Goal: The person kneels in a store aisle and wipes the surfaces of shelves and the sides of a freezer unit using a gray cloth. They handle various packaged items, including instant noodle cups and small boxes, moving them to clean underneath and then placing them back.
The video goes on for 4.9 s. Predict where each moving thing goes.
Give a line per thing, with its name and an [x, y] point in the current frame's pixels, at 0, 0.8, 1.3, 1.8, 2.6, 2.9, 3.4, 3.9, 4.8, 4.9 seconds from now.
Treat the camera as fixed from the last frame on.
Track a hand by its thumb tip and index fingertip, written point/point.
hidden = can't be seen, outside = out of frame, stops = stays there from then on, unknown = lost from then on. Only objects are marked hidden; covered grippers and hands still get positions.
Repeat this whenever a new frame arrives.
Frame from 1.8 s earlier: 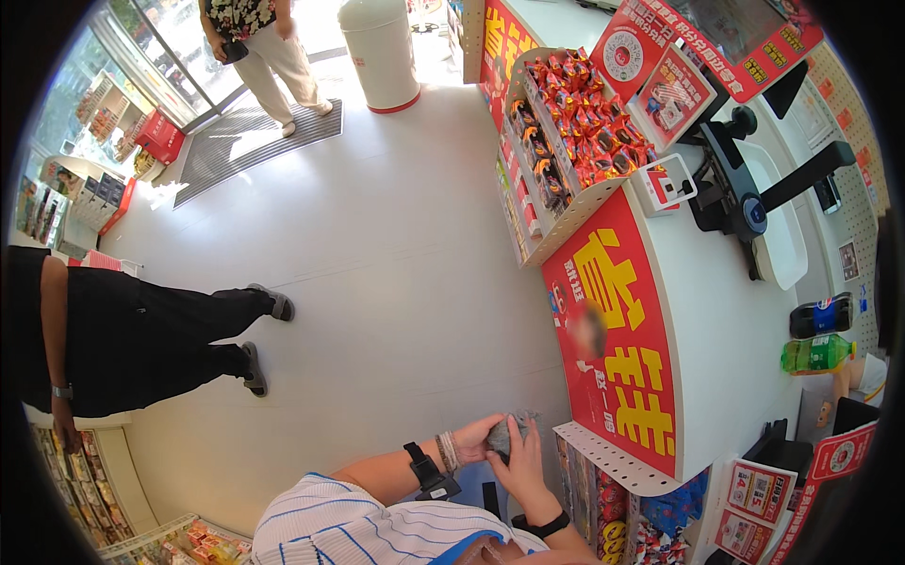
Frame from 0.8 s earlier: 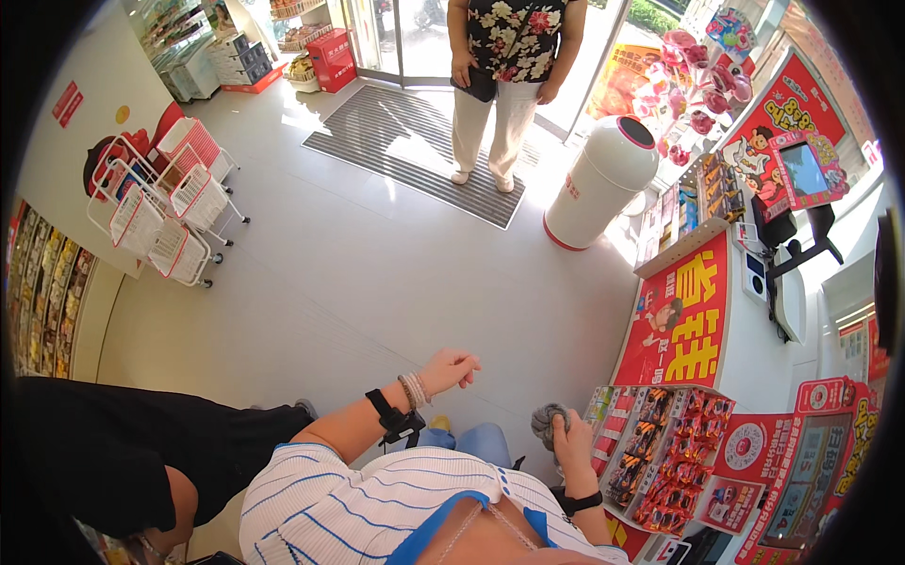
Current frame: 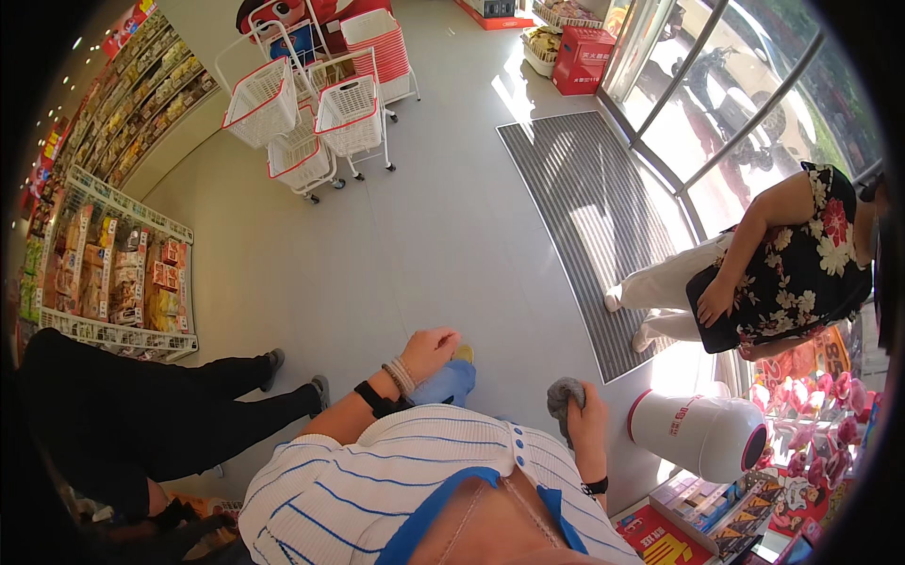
gray cloth: [564, 401] [552, 73] [492, 9] outside outside outside outside outside outside outside
right hand: [573, 396]/[577, 384] [556, 74]/[556, 66] [495, 9]/[495, 5] outside outside outside outside outside outside outside

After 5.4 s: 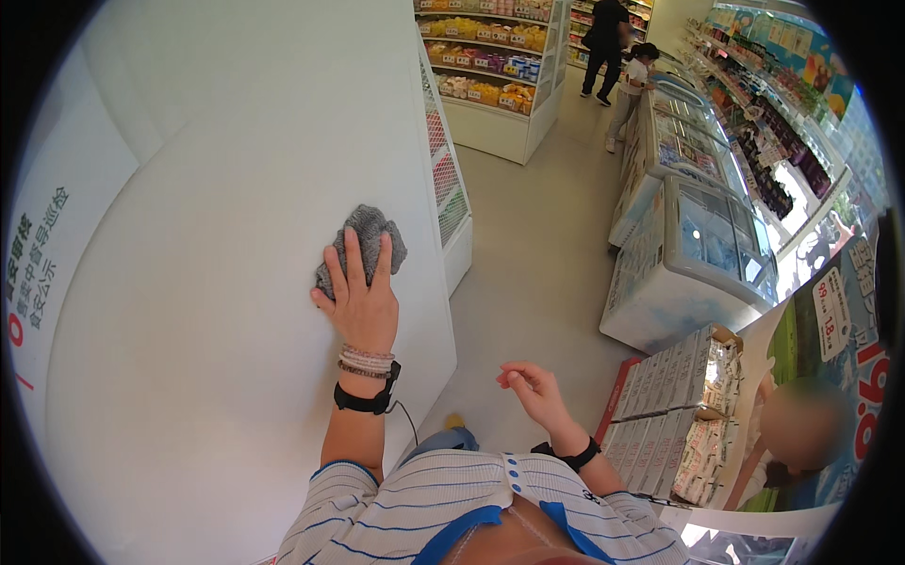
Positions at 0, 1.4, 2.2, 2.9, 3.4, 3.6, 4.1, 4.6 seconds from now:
gray cloth: [361, 251] [315, 343] [159, 529] hidden [287, 521] [190, 514] [262, 247] [393, 318]
left hand: [362, 264]/[379, 226] [323, 343]/[286, 351] [176, 525]/[159, 543] unknown
right hand: [509, 374]/[500, 368] [502, 267]/[493, 272] [433, 184]/[435, 155] [439, 179]/[450, 152] [432, 185]/[449, 156] [427, 192]/[446, 161] [505, 215]/[490, 213] [582, 210]/[573, 212]

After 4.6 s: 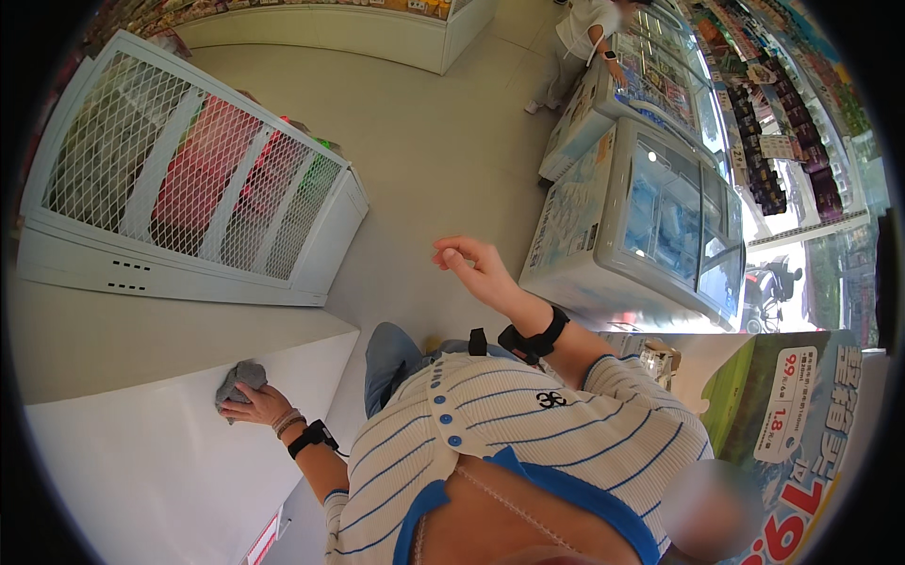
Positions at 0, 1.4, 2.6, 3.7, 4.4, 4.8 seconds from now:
gray cloth: [240, 387] [526, 2] outside outside outside outside
left hand: [251, 381]/[232, 377] outside outside outside outside outside
right hand: [445, 253]/[433, 246] [535, 2]/outside outside outside outside outside

